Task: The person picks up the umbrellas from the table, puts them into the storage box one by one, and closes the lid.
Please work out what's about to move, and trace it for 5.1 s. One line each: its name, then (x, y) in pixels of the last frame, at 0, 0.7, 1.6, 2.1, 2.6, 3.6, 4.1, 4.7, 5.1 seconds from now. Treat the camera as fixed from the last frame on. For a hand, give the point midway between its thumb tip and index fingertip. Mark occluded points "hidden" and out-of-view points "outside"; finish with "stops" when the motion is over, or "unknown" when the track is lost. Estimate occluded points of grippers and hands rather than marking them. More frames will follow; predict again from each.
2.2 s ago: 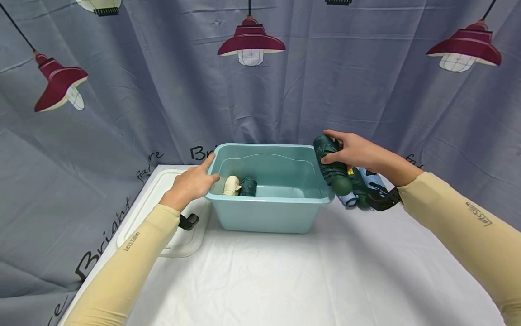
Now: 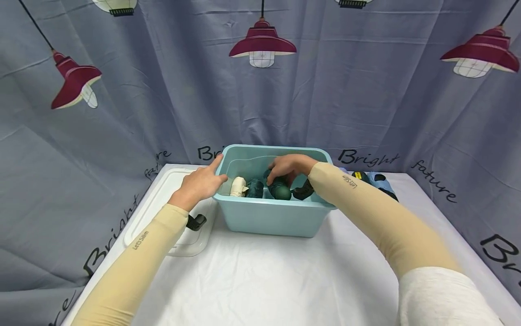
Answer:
dark green folded umbrella: (278, 186) (276, 192) (268, 190) stops
right hand: (274, 176) (272, 193) (267, 183) (268, 183) (274, 177) (310, 167) (335, 161) (356, 158) (366, 159)

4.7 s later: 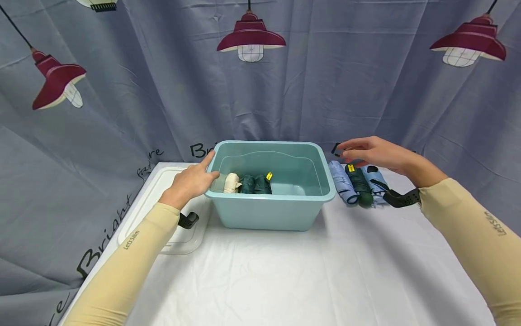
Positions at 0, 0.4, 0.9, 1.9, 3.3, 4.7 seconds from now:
right hand: (346, 151) (357, 152) (367, 155) (377, 164) (377, 171) (385, 169)

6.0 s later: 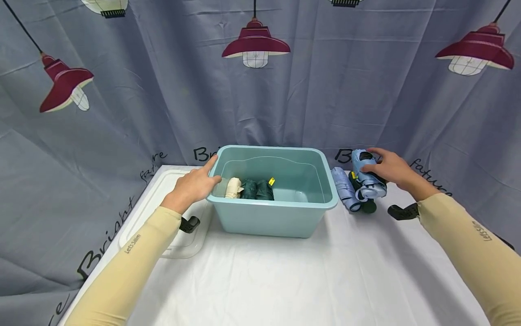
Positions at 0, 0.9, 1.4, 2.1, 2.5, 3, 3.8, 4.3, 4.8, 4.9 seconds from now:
blue and black folded umbrella: (368, 174) (340, 167) (321, 165) (301, 172) (293, 174) (286, 183) (282, 190) stops
right hand: (372, 158) (343, 147) (323, 148) (300, 155) (292, 159) (285, 175) (281, 186) (282, 192) (286, 196) (286, 195)

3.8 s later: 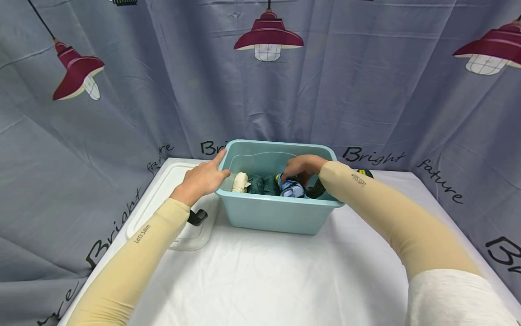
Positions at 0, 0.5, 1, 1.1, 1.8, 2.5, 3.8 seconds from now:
right hand: (289, 183) (290, 189) (294, 193) (294, 192) (293, 184) (300, 169) (357, 157)

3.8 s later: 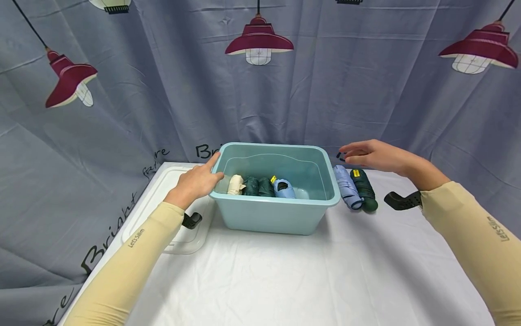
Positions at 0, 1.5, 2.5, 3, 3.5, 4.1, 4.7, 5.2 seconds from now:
right hand: (348, 157) (370, 169) (370, 175) (370, 176) (370, 176) (370, 178) (373, 179) (376, 174)

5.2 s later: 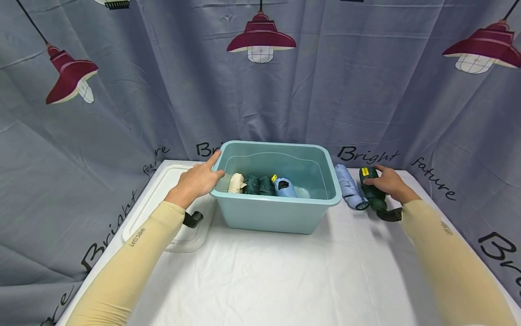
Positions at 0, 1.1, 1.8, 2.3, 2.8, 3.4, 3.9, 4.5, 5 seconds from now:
dark green folded umbrella with yellow tag: (373, 188) (370, 178) (359, 168) (344, 166) (327, 165) (311, 170) (307, 175) (301, 182) (303, 188)
right hand: (377, 174) (372, 159) (357, 149) (339, 146) (322, 148) (306, 156) (300, 163) (300, 177) (304, 184)

